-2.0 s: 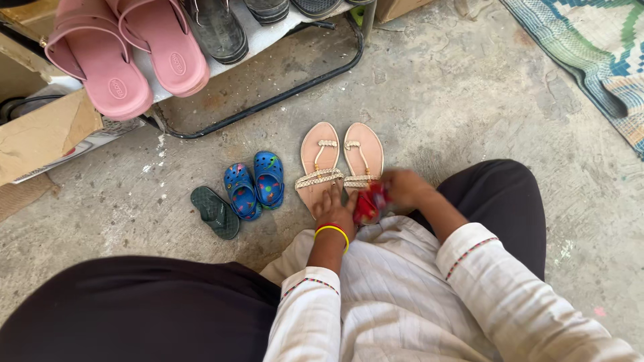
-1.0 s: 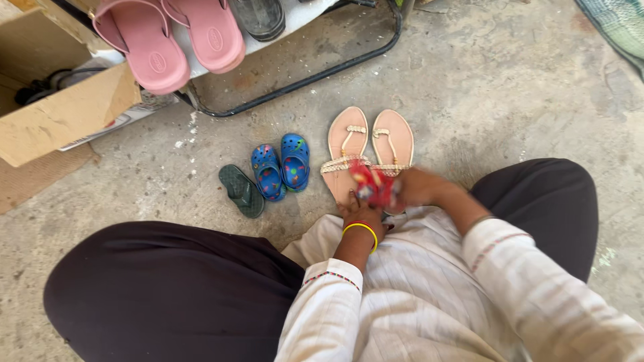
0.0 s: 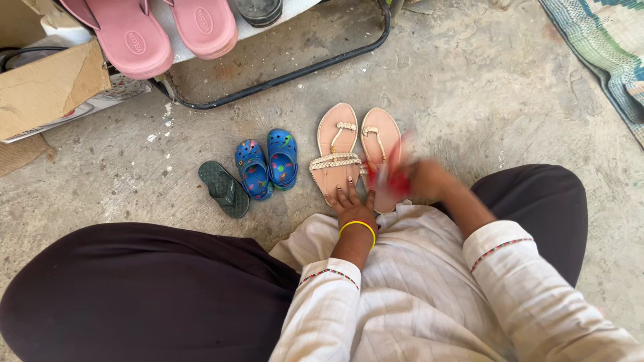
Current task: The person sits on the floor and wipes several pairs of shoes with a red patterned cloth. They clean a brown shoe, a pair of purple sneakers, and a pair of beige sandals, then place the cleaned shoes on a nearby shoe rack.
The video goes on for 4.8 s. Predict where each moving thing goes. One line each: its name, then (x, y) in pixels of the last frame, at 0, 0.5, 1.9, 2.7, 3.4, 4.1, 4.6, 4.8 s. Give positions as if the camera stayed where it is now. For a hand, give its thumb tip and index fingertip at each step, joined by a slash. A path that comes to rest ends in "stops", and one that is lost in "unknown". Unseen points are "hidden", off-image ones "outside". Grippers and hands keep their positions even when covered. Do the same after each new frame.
red patterned cloth: (390, 175) (378, 178) (364, 164) (404, 114) (382, 167) (453, 15) (432, 25) (372, 129)
left hand: (375, 220)/(372, 187) (369, 223)/(364, 185) (365, 228)/(363, 185) (364, 230)/(364, 191) (364, 219)/(355, 180) (326, 176)/(329, 174) (315, 174)/(313, 174) (313, 169)/(309, 169)
right hand: (410, 186)/(407, 180) (388, 196)/(381, 175) (383, 163)/(373, 149) (402, 147)/(404, 143) (404, 169)/(389, 149) (447, 60)/(461, 44) (437, 72)/(451, 50) (380, 155)/(382, 152)

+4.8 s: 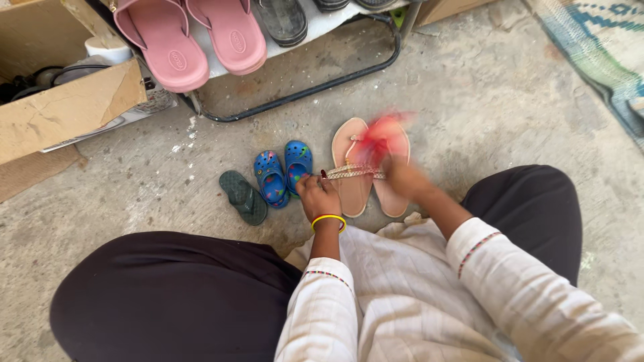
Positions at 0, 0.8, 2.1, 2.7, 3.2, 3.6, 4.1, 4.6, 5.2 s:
red patterned cloth: (378, 141) (421, 120) (465, 117) (389, 176) (411, 135) (501, 67) (521, 66) (451, 80) (498, 60)
beige sandal with braided straps: (350, 168) (337, 159) (347, 167) stops
left hand: (322, 177)/(318, 178) (362, 180)/(360, 177) (378, 218)/(380, 199) (391, 239)/(388, 211) (380, 227)/(378, 217) (389, 231)/(391, 223) (385, 223)/(382, 212) (403, 232)/(379, 205) (393, 234)/(381, 205)
right hand: (386, 165)/(388, 162) (449, 136)/(435, 117) (437, 133)/(453, 122) (413, 172)/(404, 160) (418, 143)/(416, 138) (492, 103)/(498, 92) (508, 84)/(527, 67) (471, 114)/(471, 91) (478, 91)/(496, 64)

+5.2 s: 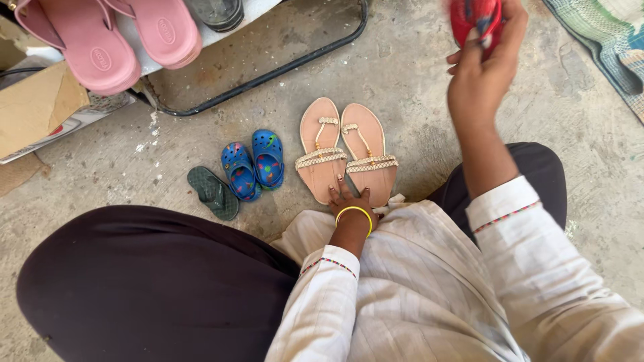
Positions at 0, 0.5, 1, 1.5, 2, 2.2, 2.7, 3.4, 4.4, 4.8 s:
red patterned cloth: (475, 20) (416, 37) (371, 107) (361, 137) (348, 152) (458, 23) (395, 137) (400, 214) (401, 206) (395, 202)
left hand: (379, 216)/(366, 187) (371, 200)/(354, 171) (354, 207)/(331, 175) (346, 207)/(332, 175) (345, 208)/(332, 177) (343, 199)/(329, 172) (355, 201)/(334, 167) (351, 189)/(341, 165) (360, 195)/(358, 178) (372, 205)/(372, 181)
right hand: (456, 57)/(474, 25) (434, 59)/(437, 37) (403, 106)/(397, 96) (384, 124)/(373, 113) (378, 147)/(363, 132) (451, 65)/(462, 48) (403, 140)/(415, 135) (385, 203)/(371, 177) (384, 188)/(381, 175) (376, 183)/(378, 147)

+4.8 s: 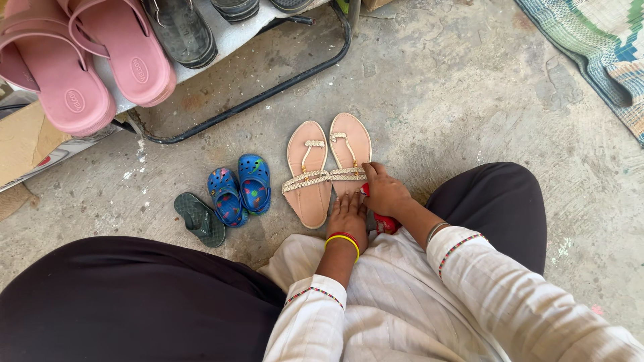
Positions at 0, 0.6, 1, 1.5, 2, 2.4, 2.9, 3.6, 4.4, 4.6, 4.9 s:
red patterned cloth: (385, 221) (381, 214) (379, 203) (383, 202) (366, 168) (485, 81) (375, 184) (447, 62) (387, 87) (392, 100) (415, 69)
beige sandal with braided straps: (349, 164) (355, 161) (356, 158) (353, 167) (349, 168) (367, 163) (354, 166) (360, 171) stops
left hand: (363, 224)/(362, 199) (366, 232)/(363, 203) (365, 233)/(364, 202) (363, 232)/(361, 206) (362, 230)/(358, 207) (376, 222)/(374, 201) (362, 226)/(362, 201) (359, 226)/(358, 198) (367, 240)/(364, 211) (363, 233)/(364, 208) (362, 236)/(363, 209)
right hand: (366, 202)/(366, 166) (363, 184)/(368, 166) (368, 167)/(372, 154) (380, 170)/(385, 164) (382, 205)/(382, 195) (465, 124)/(476, 114) (386, 172)/(397, 163) (433, 118)/(446, 88) (395, 142)/(401, 112) (380, 157)/(381, 137) (396, 138)/(413, 105)

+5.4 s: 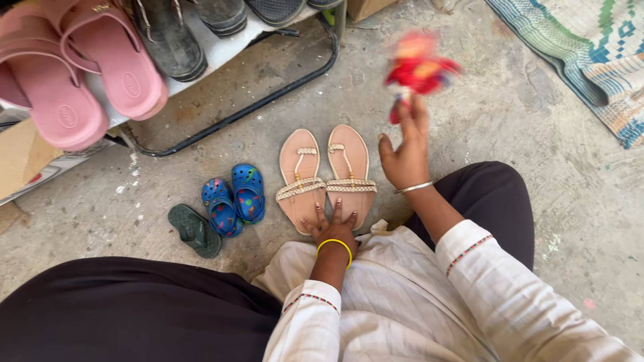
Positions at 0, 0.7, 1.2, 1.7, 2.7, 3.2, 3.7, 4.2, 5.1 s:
red patterned cloth: (419, 70) (348, 182) (315, 188) (306, 191) (306, 163) (304, 142) (325, 134) (360, 117) (352, 199)
beige sandal with braided straps: (301, 181) (301, 181) (301, 181) (298, 175) (290, 179) (290, 180) (291, 183) (296, 186) (299, 194)
left hand: (355, 243)/(355, 213) (355, 242)/(350, 211) (342, 222)/(339, 211) (318, 225)/(284, 199) (308, 219)/(283, 196) (298, 211)/(279, 190) (302, 216)/(279, 190) (311, 223)/(284, 193) (306, 205)/(295, 206)
right hand: (389, 142)/(402, 115) (356, 204)/(354, 200) (328, 196)/(326, 185) (317, 202)/(310, 196) (323, 147)/(326, 153) (333, 144)/(328, 138) (347, 144)/(342, 132) (391, 141)/(387, 125) (377, 204)/(373, 202)

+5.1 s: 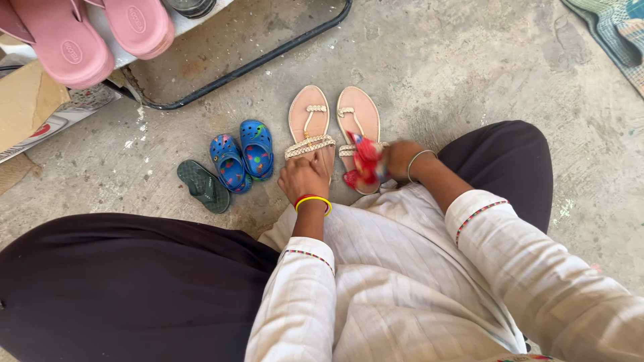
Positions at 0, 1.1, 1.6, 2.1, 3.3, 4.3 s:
red patterned cloth: (363, 161) (354, 124) (370, 80) (335, 38) (378, 175) (346, 131)
beige sandal with braided straps: (310, 140) (309, 134) (313, 135) (316, 136) (291, 120) (287, 115)
beige sandal with braided straps: (359, 136) (359, 136) (356, 122) (357, 123) (354, 120) (344, 136)
left hand: (316, 162)/(306, 163) (354, 191)/(344, 161) (343, 188)/(343, 162) (348, 195)/(345, 165) (336, 159)/(325, 148) (319, 137)/(335, 139)
right hand: (389, 166)/(384, 164) (375, 126)/(371, 113) (387, 94)/(379, 77) (375, 47)/(366, 36) (369, 154)/(372, 134) (345, 160)/(335, 145)

